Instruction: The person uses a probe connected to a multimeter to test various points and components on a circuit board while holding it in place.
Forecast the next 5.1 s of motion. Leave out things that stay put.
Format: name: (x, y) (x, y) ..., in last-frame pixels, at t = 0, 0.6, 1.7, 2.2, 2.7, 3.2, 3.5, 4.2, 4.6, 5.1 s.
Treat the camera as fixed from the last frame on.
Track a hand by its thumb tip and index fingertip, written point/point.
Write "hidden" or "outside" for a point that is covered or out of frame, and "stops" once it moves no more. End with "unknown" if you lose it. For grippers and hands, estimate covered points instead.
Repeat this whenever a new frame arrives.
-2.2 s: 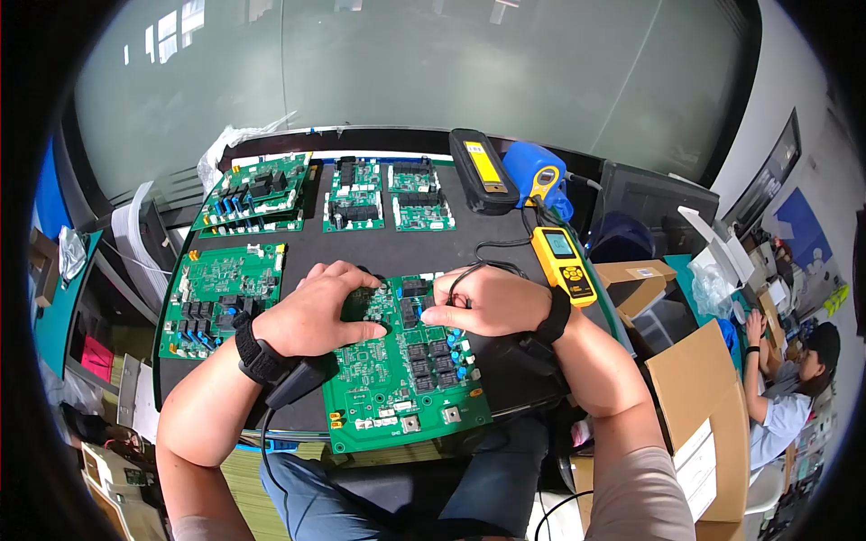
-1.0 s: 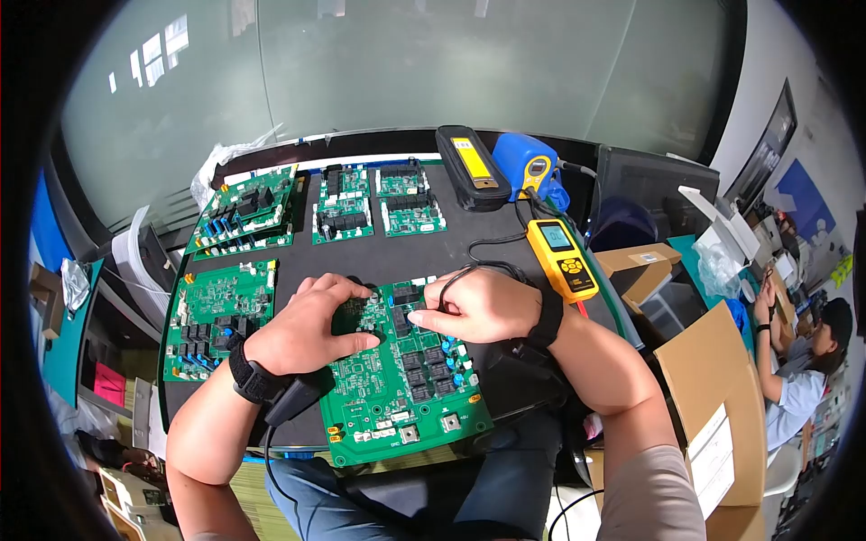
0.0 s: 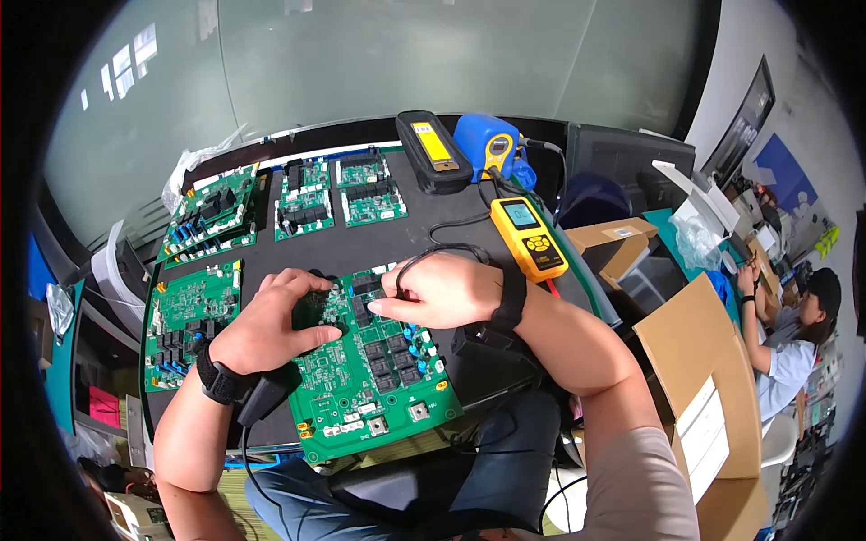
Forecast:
black test probe with cable: (399, 292) (401, 295) (400, 297) (401, 296) (401, 296) (404, 281) (408, 263) (403, 265) (405, 273) (406, 277)
right hand: (376, 313)/(404, 303) (389, 322)/(406, 306) (398, 320)/(433, 305) (403, 319)/(415, 304) (403, 314)/(409, 308) (402, 298)/(409, 291) (402, 278)/(407, 275) (403, 274)/(400, 271) (403, 285)/(404, 282) (404, 290)/(403, 286)

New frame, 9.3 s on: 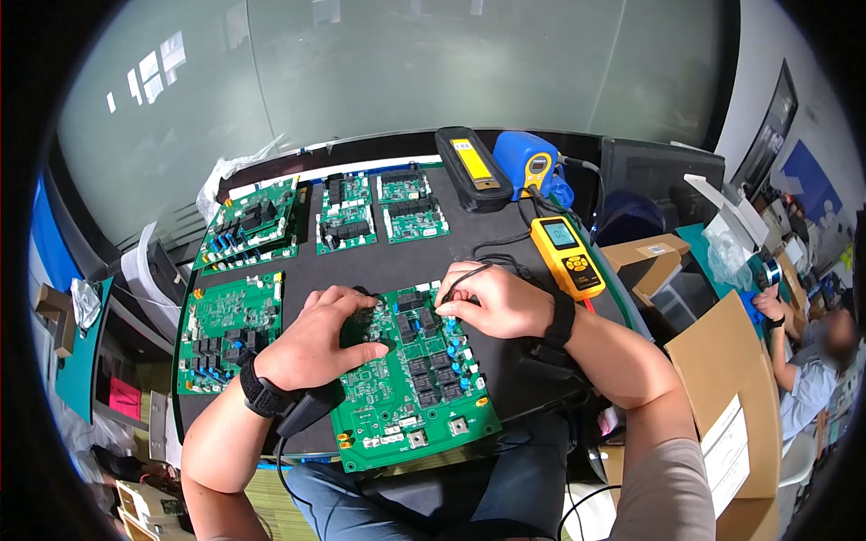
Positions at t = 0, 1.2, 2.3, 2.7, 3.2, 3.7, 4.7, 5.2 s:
right hand: (443, 312)/(443, 306) (441, 312)/(439, 306) (441, 309)/(441, 306) (446, 298)/(454, 299) (448, 294)/(455, 297) (449, 299)/(457, 300) (447, 301)/(454, 303) (447, 302)/(461, 304)

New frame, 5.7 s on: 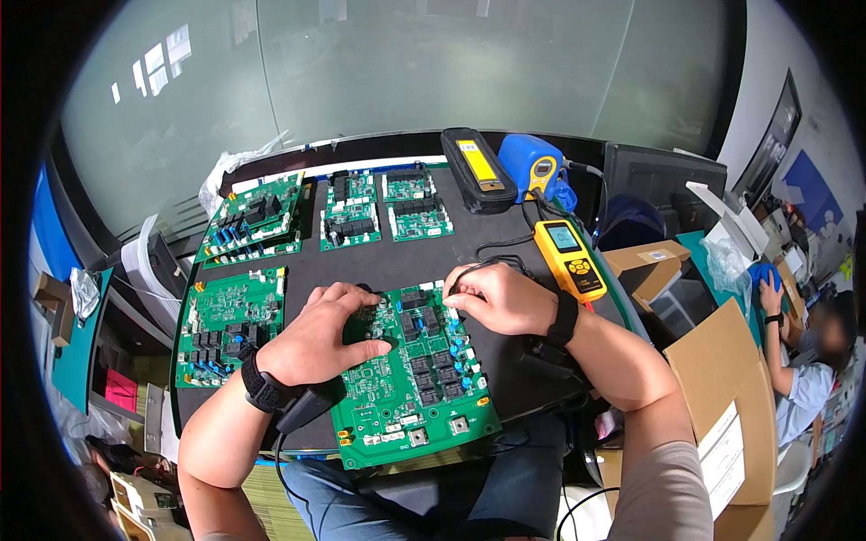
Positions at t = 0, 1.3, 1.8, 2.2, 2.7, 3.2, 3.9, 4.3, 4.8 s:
right hand: (450, 301)/(464, 304) (453, 308)/(468, 313) (451, 309)/(469, 311) (451, 307)/(462, 310) (448, 310)/(452, 311) (450, 307)/(467, 312) (447, 311)/(449, 306) (446, 307)/(446, 300) (453, 312)/(454, 307)

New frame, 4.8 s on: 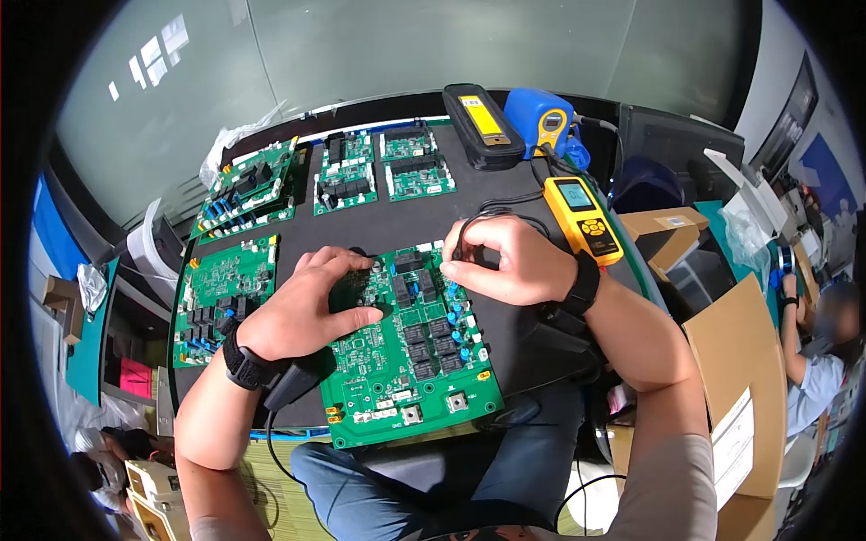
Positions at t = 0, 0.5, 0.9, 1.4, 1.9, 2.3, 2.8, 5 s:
black test probe with cable: (457, 252) (455, 272) (452, 299) (452, 295) (448, 300) (421, 294) (427, 387) (427, 383)
right hand: (449, 275)/(451, 269) (448, 294)/(455, 300) (446, 323)/(462, 337) (446, 319)/(460, 330) (443, 322)/(441, 323) (418, 318)/(405, 300) (420, 405)/(411, 385) (422, 395)/(419, 388)

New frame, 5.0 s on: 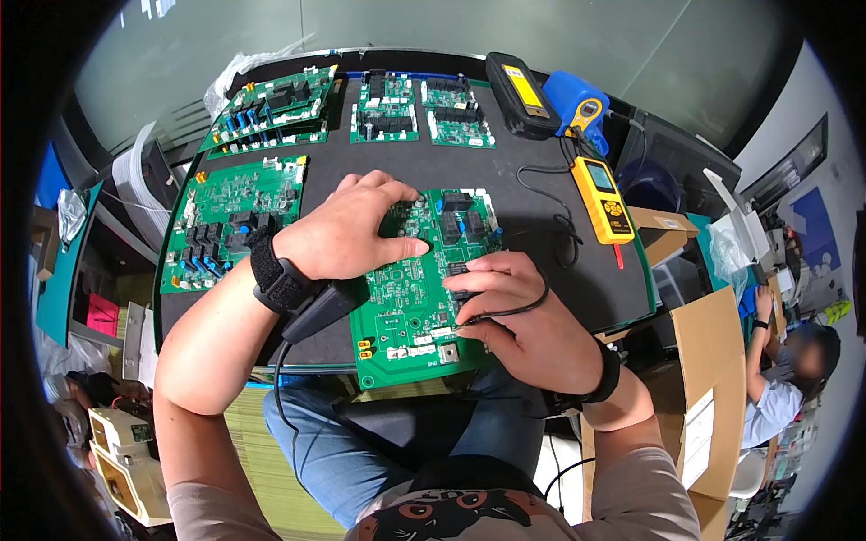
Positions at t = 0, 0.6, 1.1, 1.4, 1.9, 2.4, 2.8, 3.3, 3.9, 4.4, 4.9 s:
black test probe with cable: (476, 319) (477, 320) (472, 318) (473, 318) (475, 319) (454, 307) stops
right hand: (466, 332)/(469, 323) (465, 334)/(471, 326) (462, 335)/(463, 323) (463, 336)/(462, 320) (464, 334)/(466, 320) (446, 315)/(444, 312) (446, 318)/(443, 313) stops

